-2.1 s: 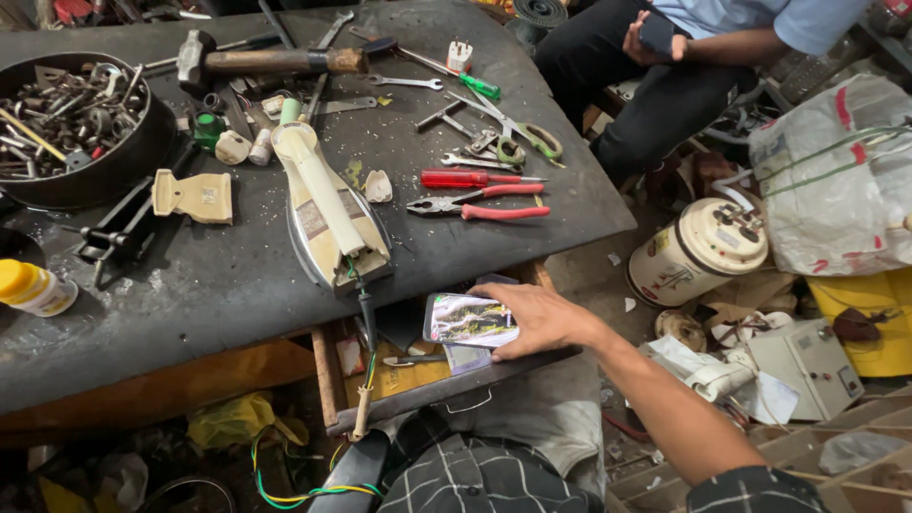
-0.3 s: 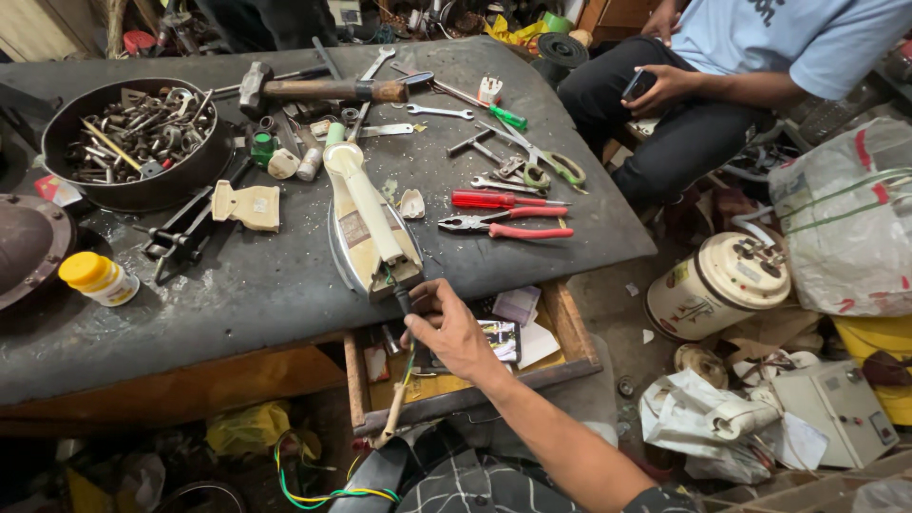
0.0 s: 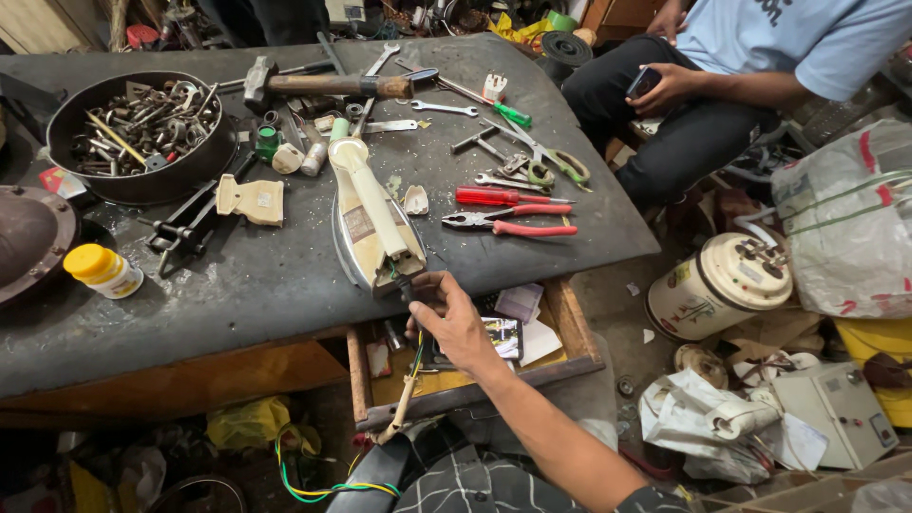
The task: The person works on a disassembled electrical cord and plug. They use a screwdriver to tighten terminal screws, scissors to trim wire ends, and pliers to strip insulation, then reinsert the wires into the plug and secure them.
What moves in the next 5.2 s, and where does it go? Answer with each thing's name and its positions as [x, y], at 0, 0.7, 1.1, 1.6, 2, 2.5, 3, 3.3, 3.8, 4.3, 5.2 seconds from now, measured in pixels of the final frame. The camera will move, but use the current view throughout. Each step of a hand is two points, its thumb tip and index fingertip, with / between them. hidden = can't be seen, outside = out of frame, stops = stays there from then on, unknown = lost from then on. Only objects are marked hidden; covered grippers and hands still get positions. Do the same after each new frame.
wooden drawer with metal handle: [467, 368] [467, 368] [469, 358] [474, 356] [474, 358] [471, 346] [462, 314] [458, 322] stops
iron's power cord with black sleeve: [419, 349] [415, 354] [415, 354] [415, 354] [411, 358] [408, 355] [418, 352] [427, 353] [457, 329] [473, 305] [469, 321]
right hand: [413, 307]/[413, 287] [585, 352]/[582, 339] [576, 357]/[573, 344] [575, 359]/[572, 346] [549, 384]/[553, 354] [518, 375]/[533, 325] [495, 312]/[514, 266] [470, 325]/[467, 297] [451, 304]/[439, 283] [459, 262]/[449, 248] [456, 295]/[449, 270]

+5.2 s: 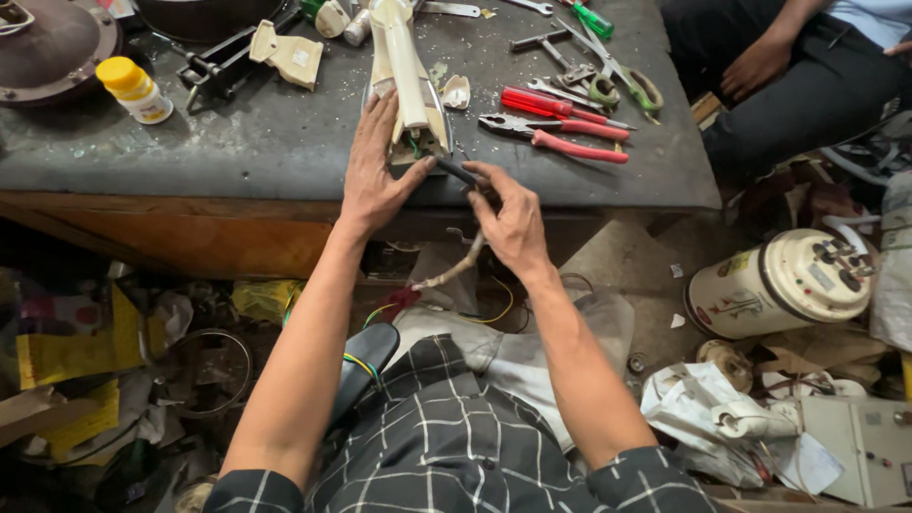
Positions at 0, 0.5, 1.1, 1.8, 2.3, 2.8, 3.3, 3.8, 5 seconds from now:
iron's power cord with black sleeve: [482, 228] [476, 227] [431, 224] stops
green, yellow and black wires: [359, 365] [359, 365] [412, 305] [418, 308] [398, 310] [362, 308] [467, 268] [594, 298] [652, 317]
left hand: [435, 160]/[395, 91] [426, 165]/[398, 96] [425, 167]/[397, 98] [360, 301]/[339, 240] [360, 334]/[359, 293] [328, 302]/[321, 242] [319, 281]/[302, 237] [458, 306]/[463, 276] [541, 311]/[560, 255]
right hand: [472, 194]/[471, 163] [472, 201]/[477, 164] [497, 326]/[490, 308] [531, 334]/[527, 325] [490, 341]/[489, 325] [509, 321]/[507, 309] [793, 338]/[797, 328] [758, 349]/[756, 331] [870, 331]/[853, 291]

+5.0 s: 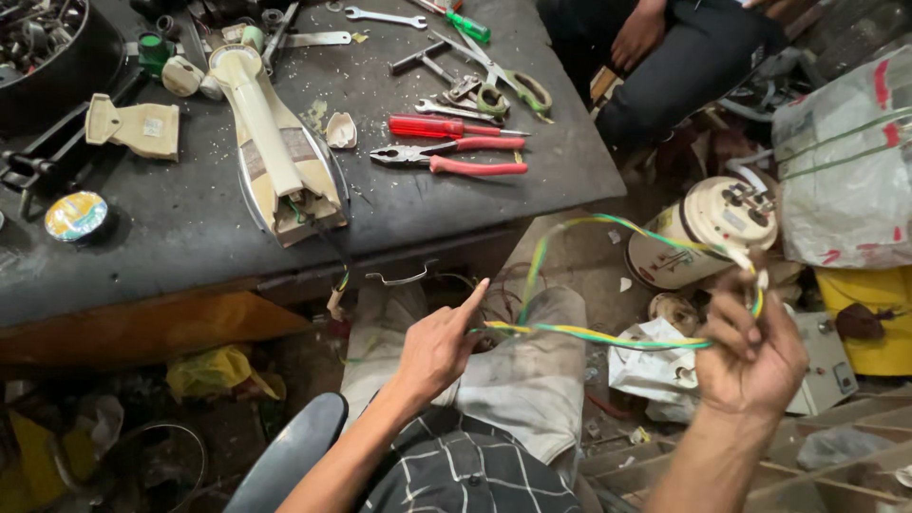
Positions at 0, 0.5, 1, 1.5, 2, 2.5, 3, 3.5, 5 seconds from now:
green, yellow and black wires: [577, 332] [528, 357] [532, 386] [545, 397] [539, 405] [481, 391] [455, 403] [435, 375] [505, 154]
white opened electrical plug: hidden hidden hidden [438, 341] [434, 335] [413, 343] [411, 355] [378, 339] [441, 84]
left hand: [478, 339]/[482, 281] [466, 353]/[481, 291] [444, 366]/[463, 308] [438, 351]/[450, 298] [440, 354]/[444, 294] [412, 343]/[428, 295] [416, 328]/[435, 315] [366, 295]/[397, 330] [462, 58]/[471, 52]
right hand: [770, 300]/[749, 262] [580, 341]/[576, 321] [547, 360]/[542, 345] [503, 363]/[504, 352] [474, 370]/[466, 369] [483, 342]/[472, 326] [403, 307]/[399, 287] [468, 104]/[461, 94] [501, 56]/[501, 45]

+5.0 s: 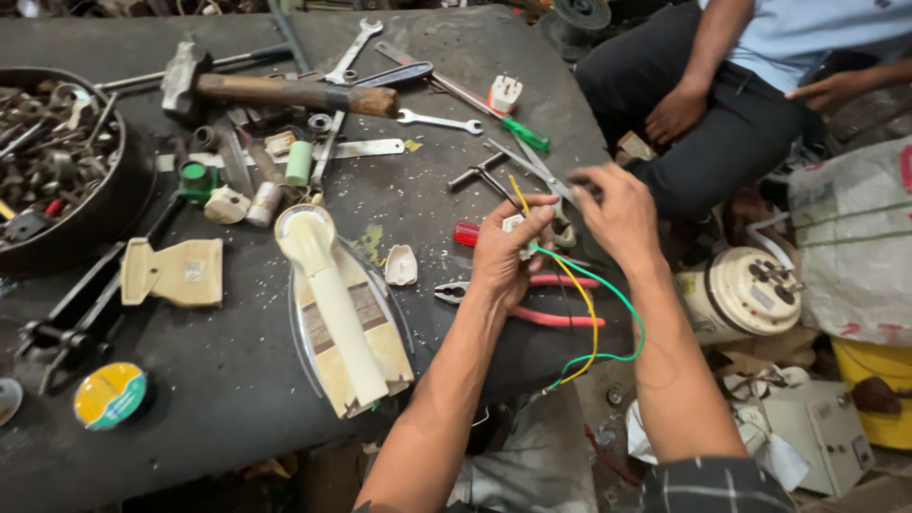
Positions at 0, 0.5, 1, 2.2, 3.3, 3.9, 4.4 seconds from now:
green-handled screwdriver: [504, 123] [513, 121] [707, 231] [656, 255] [644, 273] [654, 249] [653, 240]
left hand: [547, 212]/[553, 200] [563, 226]/[549, 177] [563, 215]/[551, 180] [552, 199]/[546, 182] [553, 202]/[547, 184] stops
right hand: [575, 189]/[574, 176] [551, 142]/[548, 117] [745, 251]/[819, 228] [682, 259]/[729, 255] [663, 293]/[677, 267] [684, 274]/[671, 230] [665, 268]/[680, 219]

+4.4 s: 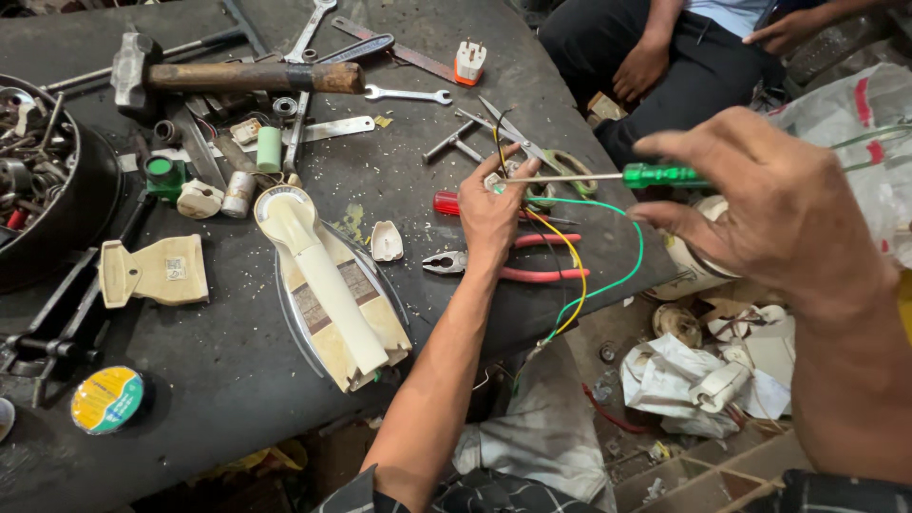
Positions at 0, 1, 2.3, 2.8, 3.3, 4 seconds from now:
green, yellow and black wires: [581, 278] [581, 275] [574, 266] [569, 262] [570, 260] [575, 291]
green-handled screwdriver: [627, 175] [605, 146] [611, 122] [549, 174] [539, 176] [539, 176]
left hand: [533, 163]/[521, 147] [533, 170]/[523, 148] [467, 169]/[508, 142] [474, 159]/[497, 125] [477, 160]/[488, 123] [485, 168]/[475, 128]
right hand: [641, 204]/[651, 154] [606, 135]/[692, 48] [623, 130]/[672, 121] [553, 192]/[563, 177] [581, 127]/[565, 134] [513, 189]/[515, 175]

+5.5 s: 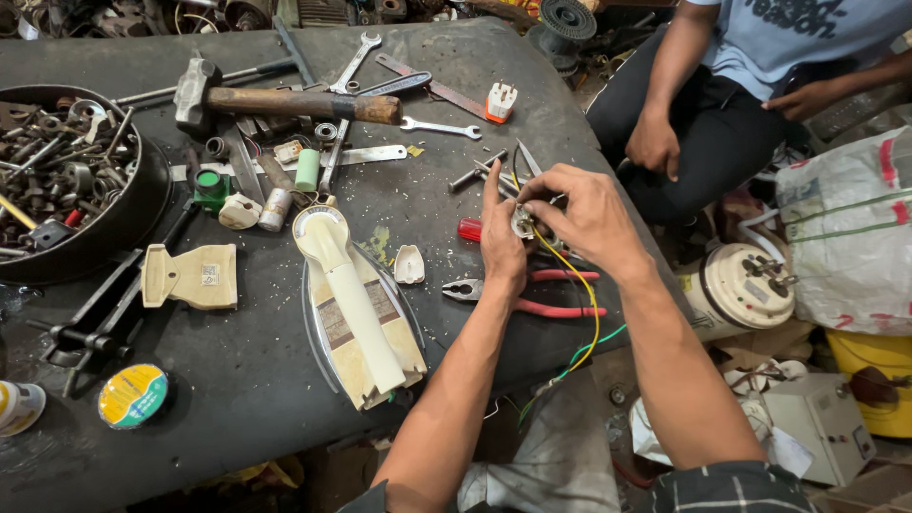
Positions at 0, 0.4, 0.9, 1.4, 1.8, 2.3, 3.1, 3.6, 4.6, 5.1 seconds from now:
green, yellow and black wires: [591, 296] [592, 296] [593, 306] [589, 312] [586, 333] [585, 329] [587, 347] [587, 344] [646, 439] [769, 482]
white opened electrical plug: [523, 222] [522, 221] [524, 226] [527, 225] [526, 229] [523, 226] [525, 222] [525, 221] [637, 328] [619, 483]
left hand: [510, 204]/[512, 174] [519, 206]/[524, 193] [519, 210]/[521, 197] [518, 209]/[518, 179] [515, 213]/[508, 174] [510, 207]/[527, 165] [510, 204]/[530, 167] [514, 197]/[534, 166] [676, 340]/[676, 261] [634, 496]/[655, 438]
right hand: [530, 204]/[528, 190] [530, 201]/[528, 184] [536, 223]/[543, 211] [539, 221]/[551, 211] [532, 233]/[544, 214] [547, 243]/[557, 229] [533, 246]/[552, 242] [559, 246]/[577, 239] [692, 361]/[667, 344] outside/[900, 414]

